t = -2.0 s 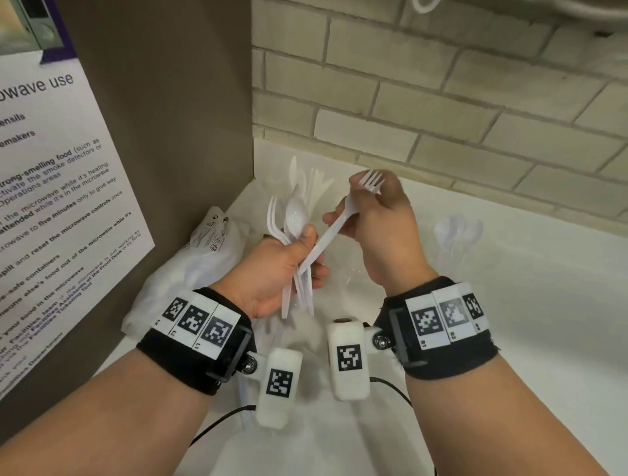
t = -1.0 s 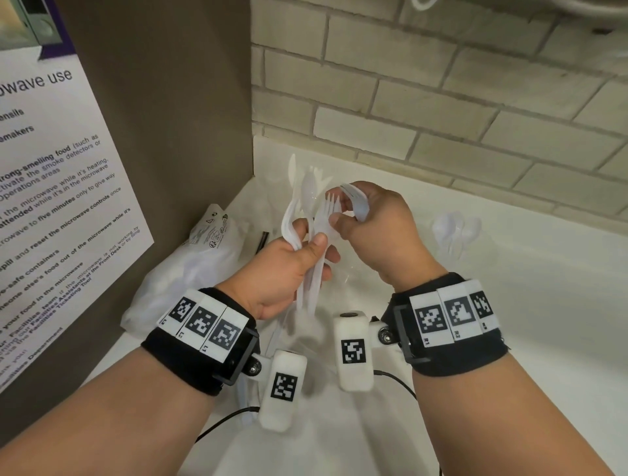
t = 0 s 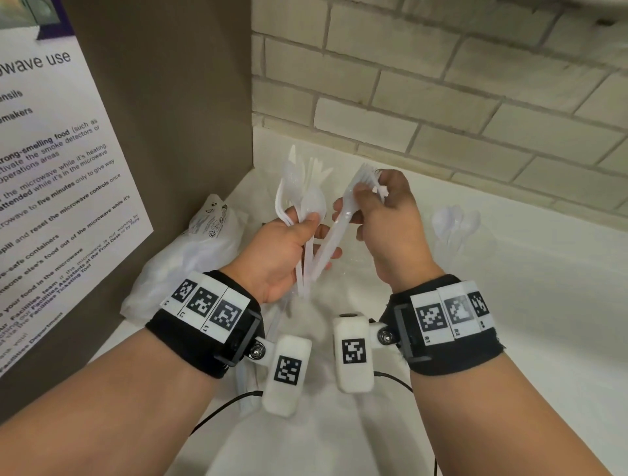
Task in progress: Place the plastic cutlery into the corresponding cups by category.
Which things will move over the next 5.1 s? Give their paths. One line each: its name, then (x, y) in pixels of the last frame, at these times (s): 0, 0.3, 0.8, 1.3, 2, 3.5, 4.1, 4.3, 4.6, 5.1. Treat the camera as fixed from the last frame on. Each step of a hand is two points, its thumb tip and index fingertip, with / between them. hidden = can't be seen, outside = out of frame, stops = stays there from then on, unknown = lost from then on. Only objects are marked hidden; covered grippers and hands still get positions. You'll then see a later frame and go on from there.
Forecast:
bunch of white plastic forks: (350, 204) (368, 192) (359, 186) (436, 155) (382, 207) hidden hidden hidden hidden hidden
small bunch of plastic spoons and forks: (304, 224) (307, 220) (320, 219) (315, 245) (311, 244) hidden hidden hidden hidden hidden
bunch of mixed white plastic cutlery: hidden hidden hidden hidden (286, 320) (286, 320) (286, 320) (309, 338) (299, 329) (309, 328)
left hand: (318, 214)/(333, 215) (329, 222)/(337, 227) (347, 240)/(342, 242) (353, 257)/(342, 241) (323, 244)/(333, 239) (266, 333)/(263, 273) (289, 360)/(278, 301) (298, 361)/(295, 295) (266, 349)/(280, 265) (283, 345)/(296, 282)
right hand: (365, 183)/(363, 180) (340, 188)/(344, 171) (324, 191)/(336, 178) (415, 146)/(433, 121) (385, 169)/(387, 171) (504, 210)/(485, 192) (346, 291)/(352, 278) (333, 359)/(328, 327) (342, 353)/(349, 342) (346, 354)/(338, 342)

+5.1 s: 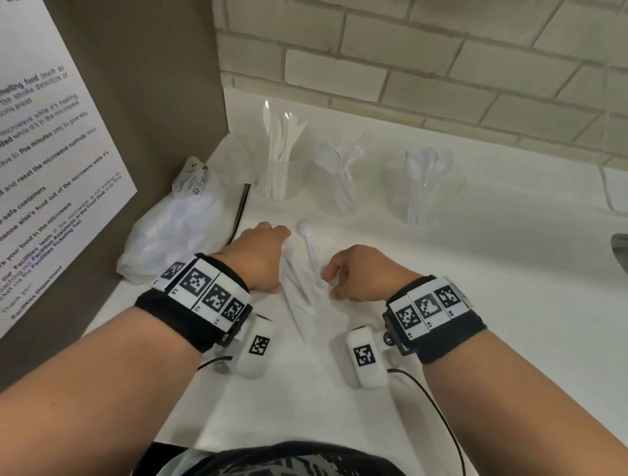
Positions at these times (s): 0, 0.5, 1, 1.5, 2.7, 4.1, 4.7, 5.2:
bunch of mixed white plastic cutlery: (299, 273) (297, 279) (297, 272) (299, 273) (354, 154) (268, 174) (271, 174) (256, 178)
left hand: (277, 289)/(283, 234) (273, 295)/(283, 223) (277, 290)/(283, 236) (263, 280)/(279, 245) (280, 196)/(314, 233) (287, 156)/(260, 97) (316, 206)/(326, 190) (287, 172)/(287, 193)
right hand: (336, 289)/(327, 280) (329, 268)/(304, 259) (301, 311)/(317, 271) (316, 299)/(319, 282) (328, 165)/(325, 141) (260, 228)/(276, 229) (271, 245)/(266, 238) (301, 151)/(308, 141)

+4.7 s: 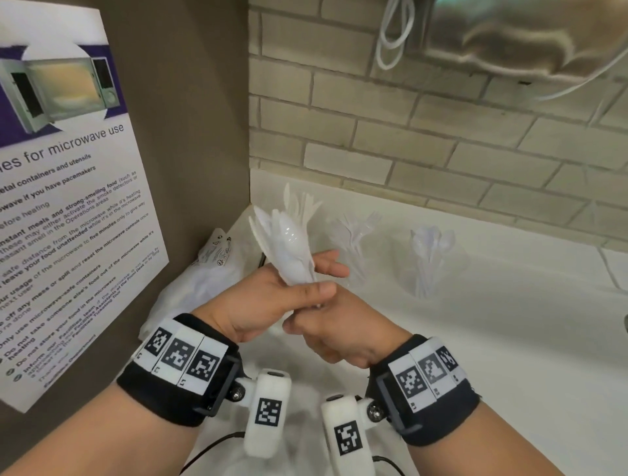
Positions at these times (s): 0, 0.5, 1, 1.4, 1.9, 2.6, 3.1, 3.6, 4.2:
bunch of mixed white plastic cutlery: (292, 257) (278, 259) (301, 249) (308, 246) (310, 249) (311, 277) (315, 267) stops
white plastic knives: hidden hidden hidden (315, 236) (370, 191) (372, 241) (392, 227) (385, 238) (370, 213)
left hand: (332, 292)/(340, 274) (306, 256)/(305, 275) (324, 270)/(311, 259) (321, 264)/(310, 260) (316, 269)/(313, 277) (319, 276)/(339, 280) (324, 280)/(349, 282) (324, 281)/(342, 280) (320, 280)/(336, 284)
right hand: (288, 321)/(284, 315) (321, 242)/(327, 234) (286, 245)/(313, 230) (305, 237)/(314, 240) (372, 166)/(377, 168) (340, 237)/(324, 234) (359, 221)/(346, 230) (340, 238)/(349, 251) (364, 190)/(360, 207)

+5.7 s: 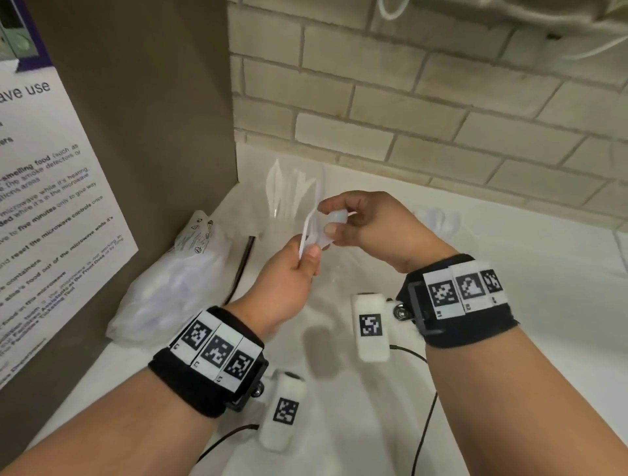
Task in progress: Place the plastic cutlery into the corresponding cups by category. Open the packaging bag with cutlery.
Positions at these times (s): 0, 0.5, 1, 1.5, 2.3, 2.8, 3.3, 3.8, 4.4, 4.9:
clear zip bag of cutlery: (172, 285) (172, 285) (172, 285) (172, 285) (172, 285) (172, 285) (218, 272) (277, 351) (320, 351) (341, 365)
bunch of mixed white plastic cutlery: (314, 236) (328, 234) (329, 229) (316, 238) (375, 261) (426, 231) hidden hidden hidden hidden
left hand: (316, 243)/(323, 250) (325, 254)/(332, 264) (322, 253)/(339, 256) (318, 259)/(324, 268) (376, 295)/(360, 285) (235, 278)/(202, 234) (241, 311)/(211, 256) (275, 294)/(241, 281) (275, 275)/(278, 274) (332, 264)/(338, 233)
right hand: (328, 225)/(318, 210) (373, 183)/(364, 179) (361, 181)/(356, 193) (392, 185)/(386, 194) (392, 233)/(381, 217) (447, 224)/(442, 206) (360, 246)/(355, 230) (289, 301)/(287, 303) (385, 313)/(350, 295) (394, 285)/(409, 281)

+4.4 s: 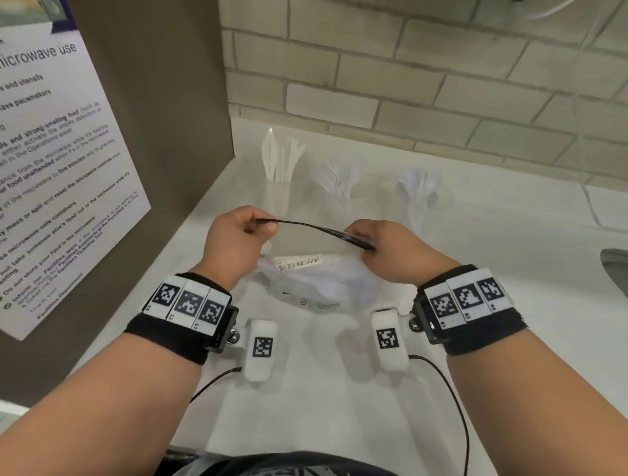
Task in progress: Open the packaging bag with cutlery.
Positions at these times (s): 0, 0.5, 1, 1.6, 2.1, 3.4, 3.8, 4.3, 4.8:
clear zip bag of cutlery: (316, 275) (334, 275) (361, 271) (362, 260) (356, 213) (323, 262) (320, 269) (329, 270) (328, 287)
left hand: (274, 224)/(277, 222) (324, 206)/(328, 178) (323, 166)/(331, 169) (367, 109)/(337, 87) (340, 63)/(324, 64) (302, 224)/(306, 219) (306, 253)/(274, 227) (285, 234)/(291, 247) (332, 253)/(307, 210)
right hand: (372, 251)/(341, 239) (378, 223)/(391, 219) (463, 177)/(469, 172) (332, 179)/(347, 171) (366, 133)/(380, 145) (342, 263)/(336, 246) (334, 235)/(325, 222) (372, 230)/(395, 203) (354, 264)/(363, 183)

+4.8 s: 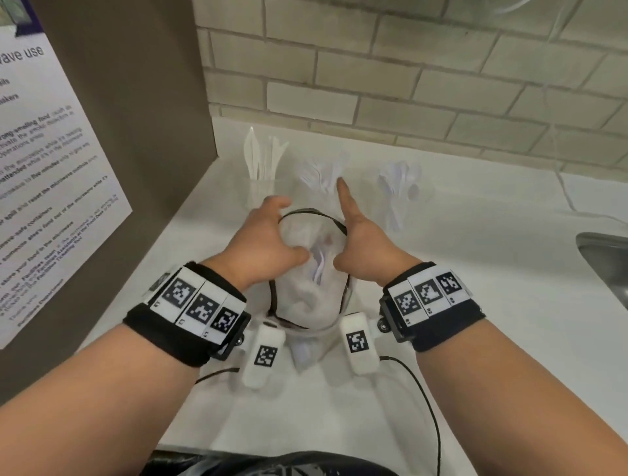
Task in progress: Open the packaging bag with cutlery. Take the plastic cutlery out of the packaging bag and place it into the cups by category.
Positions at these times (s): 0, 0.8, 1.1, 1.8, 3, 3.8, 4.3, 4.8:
clear zip bag of cutlery: (309, 280) (313, 265) (305, 270) (302, 268) (288, 290) (279, 286) (279, 290) (278, 283)
left hand: (316, 247)/(291, 206) (293, 234)/(260, 187) (268, 220)/(265, 222) (269, 226)/(264, 213) (262, 312)/(267, 246) (248, 300)/(260, 239) (250, 319)/(266, 247) (249, 297)/(273, 242)
right hand: (339, 257)/(344, 178) (326, 224)/(329, 217) (348, 236)/(334, 191) (345, 257)/(340, 232) (316, 287)/(300, 270) (296, 298)/(294, 273) (296, 313)/(299, 275) (285, 302)/(298, 270)

